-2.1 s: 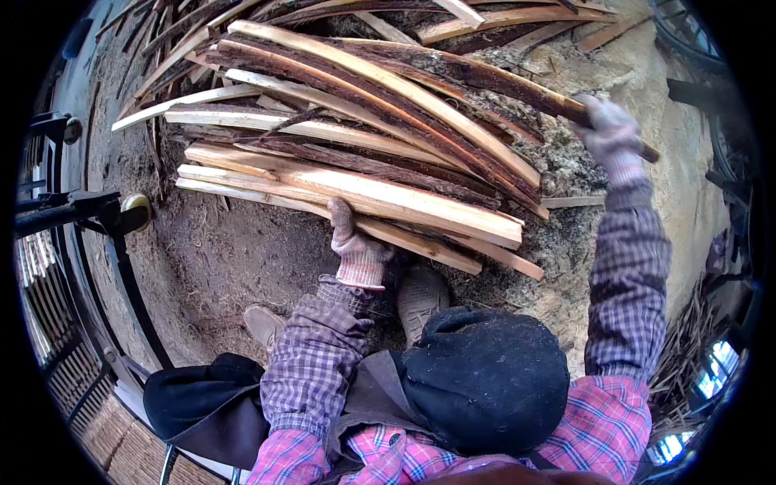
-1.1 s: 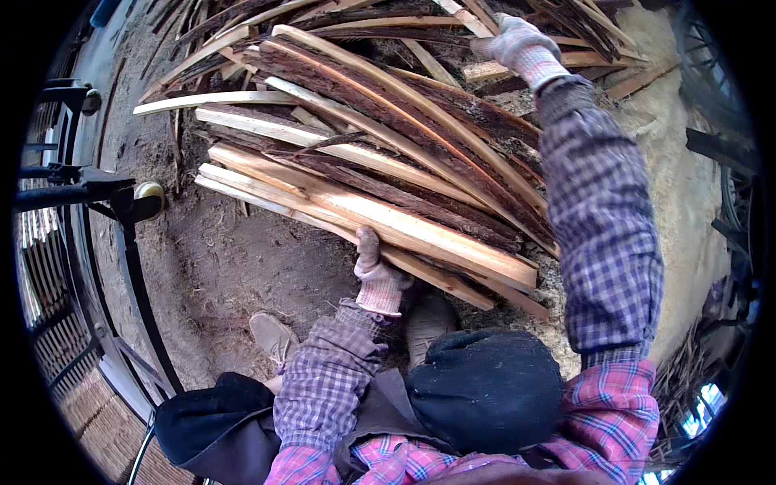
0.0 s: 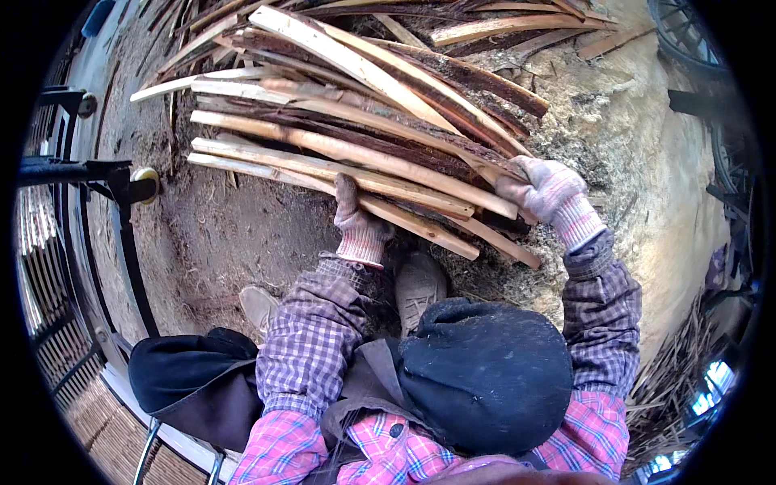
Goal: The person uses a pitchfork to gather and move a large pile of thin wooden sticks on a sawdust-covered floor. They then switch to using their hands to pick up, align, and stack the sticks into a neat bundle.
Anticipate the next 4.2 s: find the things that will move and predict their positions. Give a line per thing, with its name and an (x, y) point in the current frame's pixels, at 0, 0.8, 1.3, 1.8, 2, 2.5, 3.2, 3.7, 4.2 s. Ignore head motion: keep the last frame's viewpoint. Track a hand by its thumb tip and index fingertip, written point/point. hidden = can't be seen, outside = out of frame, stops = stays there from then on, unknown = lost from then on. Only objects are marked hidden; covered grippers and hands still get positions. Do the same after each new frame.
large bundle of wooden sticks: (364, 139) (362, 136) (364, 148) (345, 165) (341, 168) (322, 148) (285, 191) (284, 188) (301, 169)
left hand: (334, 179)/(355, 161) (350, 187)/(372, 179) (371, 212)/(399, 207) (329, 223)/(315, 209) (347, 233)/(315, 211) (314, 206)/(349, 193) (233, 214)/(256, 197) (225, 222)/(251, 189) (240, 222)/(268, 185)
right hand: (498, 187)/(507, 169) (472, 41)/(455, 43) (451, 54)/(461, 56) (429, 64)/(444, 64) (431, 72)/(441, 72) (437, 105)/(419, 107) (334, 188)/(341, 181) (366, 173)/(361, 156) (378, 156)/(351, 167)

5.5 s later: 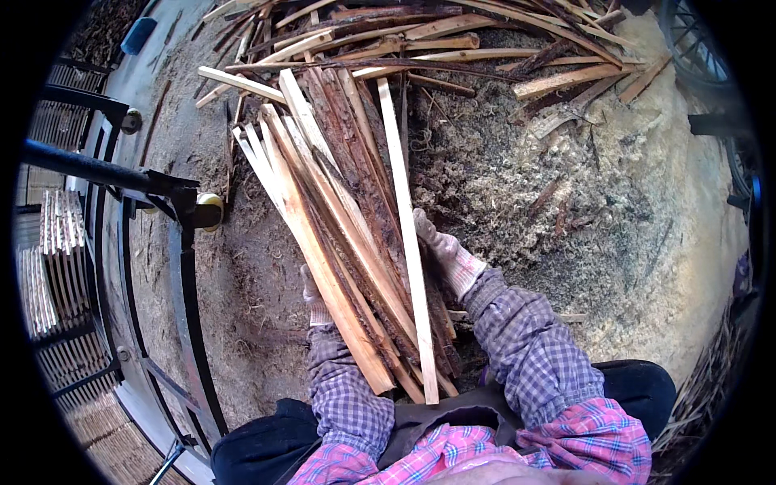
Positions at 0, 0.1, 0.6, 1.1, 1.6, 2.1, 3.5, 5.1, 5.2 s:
large bundle of wooden sticks: (352, 236) (358, 239) (364, 238) (360, 231) (388, 232) (369, 228) (343, 420) (150, 259) (156, 267)
left hand: (300, 272)/(315, 245) (305, 269)/(319, 243) (304, 283)/(316, 256) (305, 282)/(318, 256) (322, 284)/(334, 254) (323, 290)/(337, 266) outside (157, 297)/(164, 278) (157, 299)/(169, 283)
right hand: (394, 206)/(379, 213) (397, 205)/(384, 213) (409, 205)/(399, 217) (412, 206)/(391, 207) (422, 183)/(388, 204) (458, 204)/(413, 229) (455, 394)/(420, 431) (122, 244)/(122, 192) (129, 250)/(129, 194)

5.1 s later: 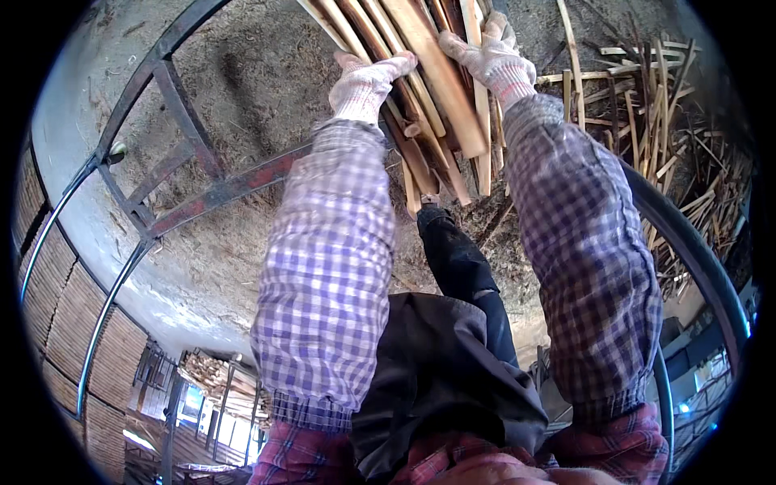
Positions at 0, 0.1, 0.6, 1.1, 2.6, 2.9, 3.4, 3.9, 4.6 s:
bundle of wooden sticks: hidden hidden hidden hidden (482, 181) (472, 171) (456, 165) (476, 165) (492, 161)
three wooden slats: hidden hidden hidden hidden (546, 180) (539, 174) (504, 218) (560, 277) (557, 249)
left hand: (343, 67)/(367, 58) (335, 64)/(355, 59) (347, 124)/(354, 114) (390, 228)/(382, 209) (483, 181)/(494, 164) (472, 194)/(471, 188) (462, 175)/(459, 170) (476, 183)/(470, 178) (495, 170)/(491, 150)
right hand: (442, 40)/(500, 16) (431, 45)/(492, 19) (478, 201)/(516, 166) (469, 291)/(482, 288) (553, 205)/(572, 202) (539, 197)/(560, 187) (506, 222)/(515, 217) (576, 271)/(583, 261) (552, 237)/(559, 247)

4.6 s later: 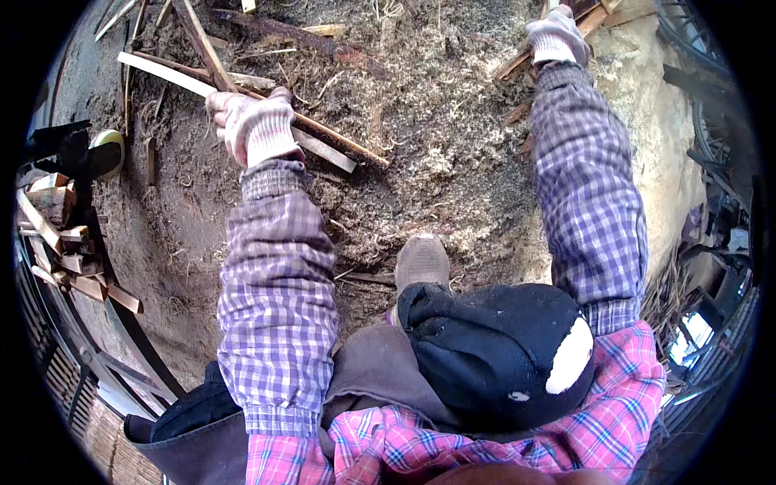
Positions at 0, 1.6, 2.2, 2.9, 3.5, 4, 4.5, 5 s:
bundle of wooden sticks: (249, 103) (260, 109) (259, 103) (269, 90) (270, 119) (261, 127) (272, 85) (253, 105)
three wooden slats: (564, 24) (580, 22) (582, 84) (593, 125) (580, 153) (541, 139) (280, 38) hidden
left hand: (279, 94)/(217, 106) (275, 154)/(291, 149) (275, 149)/(287, 139) (293, 123)/(299, 120) (277, 143)/(285, 129) (258, 147)/(266, 130) (271, 117)/(274, 108) (254, 150)/(254, 135)
right hand: (536, 21)/(566, 21) (545, 42)/(589, 38) (556, 121)/(598, 114) (553, 191)/(597, 179) (530, 243)/(572, 234) (551, 213)/(534, 199) (322, 187)/(353, 105) (600, 47)/(619, 52)

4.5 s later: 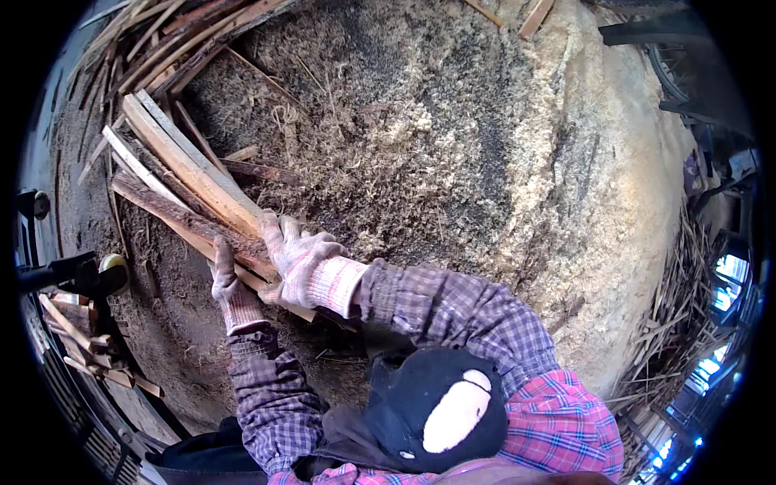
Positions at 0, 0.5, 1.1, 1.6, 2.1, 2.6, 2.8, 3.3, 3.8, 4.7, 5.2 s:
bundle of wooden sticks: (212, 218) (211, 229) (215, 225) (219, 218) (203, 229) (203, 224) (202, 228) (208, 220) (216, 202) (232, 210) (185, 215)
flat tan wooden slat: (537, 17) (536, 35) (533, 57) (552, 70) hidden hidden hidden hidden hidden hidden hidden
handful of long wooden slats: hidden hidden hidden hidden hidden outside outside (465, 5) (431, 33) (496, 136) (178, 220)
left hand: (219, 244)/(226, 229) (218, 269)/(218, 253) (222, 256)/(223, 235) (228, 245)/(227, 235) (231, 264)/(227, 262) (243, 265)/(233, 256) (234, 270)/(237, 264) (239, 263)/(236, 254) (241, 230)/(232, 220) (228, 249)/(230, 226) (201, 269)/(228, 226)
right hand: (268, 295)/(279, 216) (520, 45)/(542, 39) (525, 127)/(513, 121) (520, 115)/(530, 101) outside outside outside (457, 10)/outside (446, 92)/(472, 70) (478, 314)/(470, 290) (253, 291)/(255, 209)

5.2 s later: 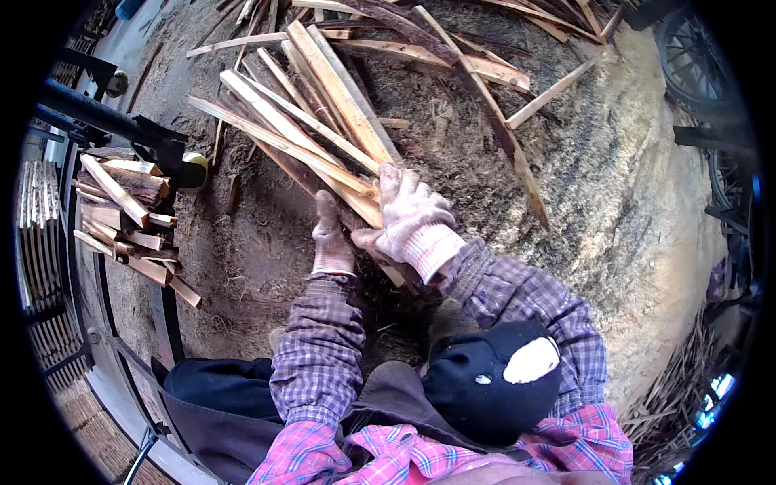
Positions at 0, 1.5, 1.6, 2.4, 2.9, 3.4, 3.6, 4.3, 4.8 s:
bundle of wooden sticks: (327, 145) (336, 183) (349, 177) (350, 167) (350, 161) (353, 190) (349, 202) (351, 189) (346, 195)
handful of thin bark-edged sticks: hidden (477, 73) (504, 85) (551, 165) (350, 156) hidden hidden hidden hidden
left hand: (320, 198)/(352, 176) (316, 207)/(310, 187) (329, 202)/(328, 177) (326, 185)/(337, 168) (319, 189)/(342, 168) (307, 219)/(334, 203) (311, 226)/(334, 210) (295, 218)/(324, 190) (305, 211)/(330, 191)
right hand: (366, 237)/(400, 170) (493, 111)/(509, 89) (521, 124)/(539, 103) (564, 212)/(546, 211) (377, 180)/(406, 139) (460, 40)/(483, 6) (456, 51)/(479, 35) (405, 134)/(423, 116) (392, 172)/(401, 115)

